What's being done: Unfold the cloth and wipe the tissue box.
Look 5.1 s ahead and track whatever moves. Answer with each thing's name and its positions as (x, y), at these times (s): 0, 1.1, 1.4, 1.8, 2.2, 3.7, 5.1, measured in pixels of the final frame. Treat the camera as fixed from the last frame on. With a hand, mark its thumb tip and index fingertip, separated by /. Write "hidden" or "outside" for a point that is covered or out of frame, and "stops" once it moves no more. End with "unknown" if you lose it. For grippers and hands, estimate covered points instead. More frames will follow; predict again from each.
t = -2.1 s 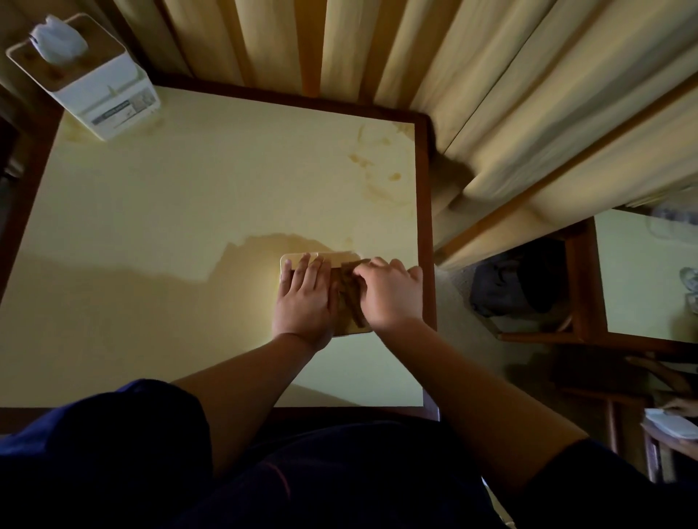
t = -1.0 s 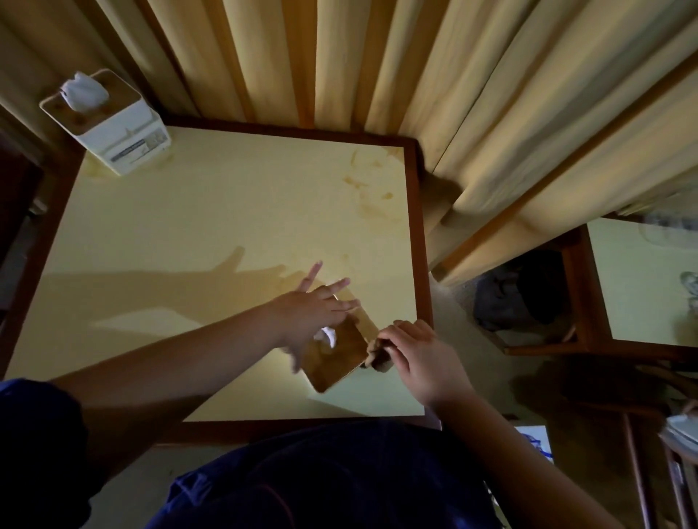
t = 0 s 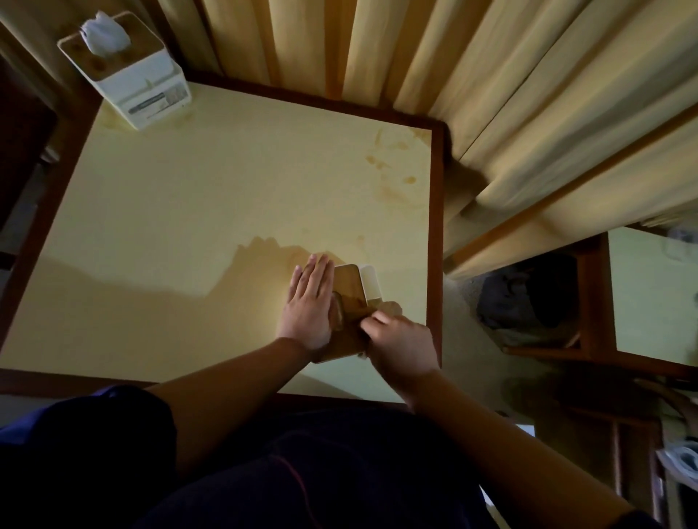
brown cloth: (371, 320) (364, 326) (348, 284) (373, 318) (356, 301) (375, 315) (383, 335)
right hand: (367, 334)/(364, 335) (365, 308)/(357, 313) (359, 268)/(349, 272) (370, 348)/(366, 352) (364, 289)/(353, 291) (374, 341)/(366, 349) (368, 358)/(374, 348)

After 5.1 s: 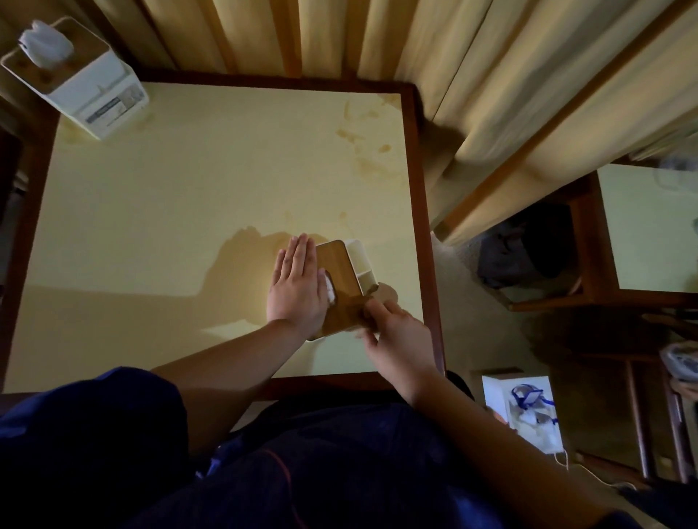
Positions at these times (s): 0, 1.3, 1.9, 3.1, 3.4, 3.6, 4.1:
brown cloth: (374, 303) (383, 279) (380, 269) (383, 290) (378, 267) (371, 250) (391, 307)
left hand: (319, 268)/(307, 242) (345, 275)/(316, 239) (350, 277)/(314, 236) (356, 283)/(315, 238) stops
right hand: (362, 328)/(367, 317) (381, 285)/(378, 260) (378, 272)/(368, 255) (373, 300)/(370, 274) (366, 274)/(367, 253) (363, 253)/(362, 233) (387, 312)/(377, 288)

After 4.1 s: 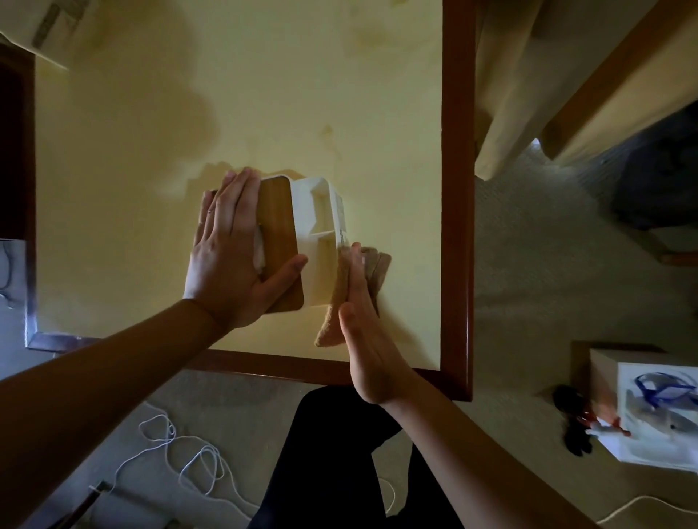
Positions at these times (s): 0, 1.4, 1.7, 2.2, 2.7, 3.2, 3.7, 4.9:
white tissue box with wooden lid: (269, 244) (267, 244) (270, 245) (267, 245) (260, 241) (268, 251) (265, 259) (265, 268)
brown cloth: (365, 284) (353, 186) (366, 274) (360, 202) (348, 183) (355, 277) (325, 179) (335, 197)
left hand: (305, 247)/(250, 175) (302, 247)/(250, 177) (303, 248)/(250, 176) (304, 249)/(251, 177) (273, 196)/(194, 204) (307, 255)/(255, 183) (310, 259)/(257, 186) (310, 270)/(265, 195)
right hand: (341, 296)/(357, 250) (330, 185)/(340, 155) (336, 284)/(352, 240) (334, 197)/(349, 169) (328, 188)/(335, 163) (341, 296)/(341, 250) (292, 183)/(294, 169) (317, 211)/(311, 175)

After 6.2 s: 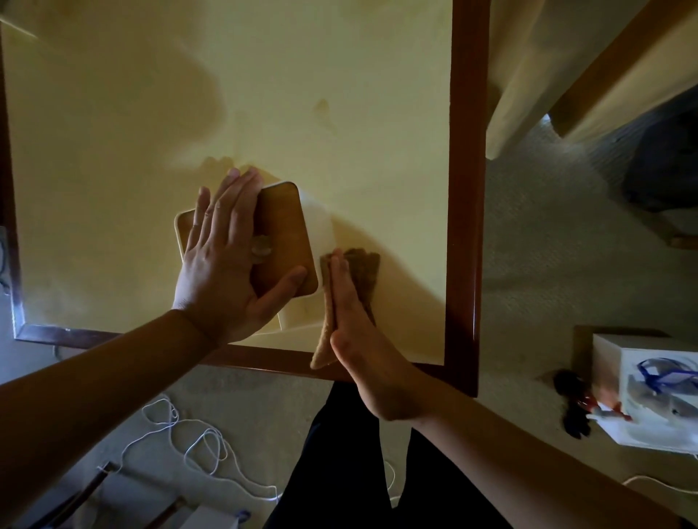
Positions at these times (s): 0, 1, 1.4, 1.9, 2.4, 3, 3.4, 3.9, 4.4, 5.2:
white tissue box with wooden lid: (254, 256) (254, 257) (252, 260) (254, 253) (271, 248) (269, 253) stops
brown cloth: (351, 292) (349, 294) (327, 173) (323, 171) (356, 242) (361, 266) (324, 163) (360, 289) (329, 169) (330, 163)
left hand: (304, 261)/(253, 178) (304, 263)/(255, 180) (306, 263)/(255, 180) (268, 199)/(173, 234) (328, 255)/(259, 169) (326, 251)/(261, 172) stops
right hand: (325, 323)/(334, 254) (314, 314)/(324, 263) (286, 174)/(304, 137) (296, 168)/(292, 145) (359, 255)/(337, 219) (338, 297)/(335, 247) (290, 188)/(283, 145) (343, 321)/(339, 270) (291, 174)/(294, 150) (290, 170)/(298, 137)

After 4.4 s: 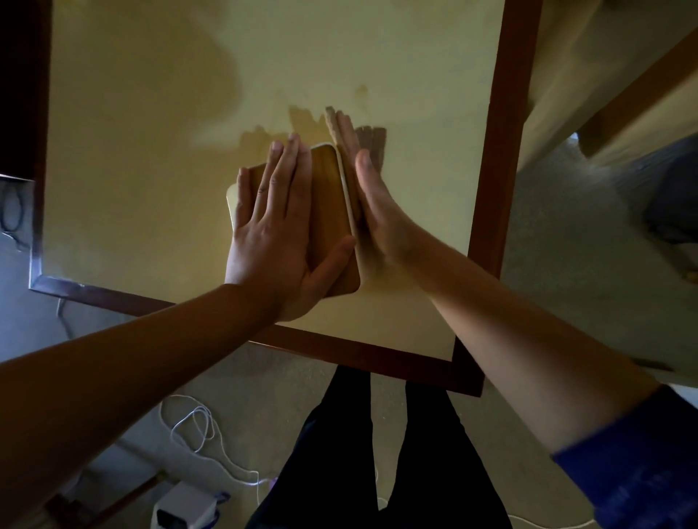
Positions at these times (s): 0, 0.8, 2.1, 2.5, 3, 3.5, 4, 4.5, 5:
white tissue box with wooden lid: (294, 226) (294, 224) (300, 223) (299, 223) (291, 225) (282, 218) (295, 222) (286, 222) (288, 222)
brown cloth: (364, 151) (365, 146) (384, 226) (386, 221) (363, 142) (380, 204) (381, 270) (373, 149) (384, 247)
left hand: (353, 229)/(298, 144) (352, 229)/(297, 144) (344, 225)/(302, 144) (345, 227)/(302, 144) (339, 192)/(225, 167) (331, 201)/(256, 153) (338, 232)/(298, 157) (335, 227)/(302, 165) (325, 215)/(301, 162)
right hand: (331, 147)/(330, 130) (328, 145)/(335, 117) (354, 259)/(356, 205) (363, 231)/(360, 190) (332, 134)/(329, 132) (368, 212)/(361, 179) (370, 287)/(373, 236) (344, 134)/(339, 114) (364, 258)/(365, 217)

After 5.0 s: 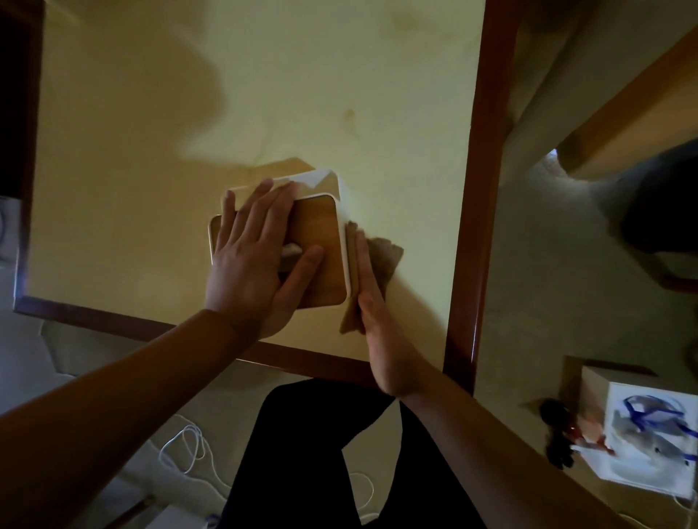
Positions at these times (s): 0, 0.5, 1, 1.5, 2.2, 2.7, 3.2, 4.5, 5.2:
white tissue box with wooden lid: (280, 245) (280, 246) (280, 247) (281, 246) (280, 246) (278, 247) (277, 248) (279, 247) (284, 273)
brown cloth: (374, 267) (367, 193) (369, 227) (373, 246) (361, 176) (368, 279) (360, 175) (430, 176) (397, 230)
left hand: (316, 239)/(292, 187) (317, 240)/(297, 185) (312, 238)/(295, 184) (311, 237)/(295, 186) (311, 237)/(295, 186) (309, 236)/(293, 186) (308, 236)/(293, 186) (308, 238)/(292, 185) (318, 308)/(318, 223)
right hand: (355, 279)/(356, 238) (336, 196)/(338, 160) (351, 238)/(345, 198) (347, 270)/(347, 223) (335, 176)/(331, 135) (350, 306)/(353, 245) (325, 174)/(325, 131) (416, 227)/(394, 170) (400, 241)/(394, 206)

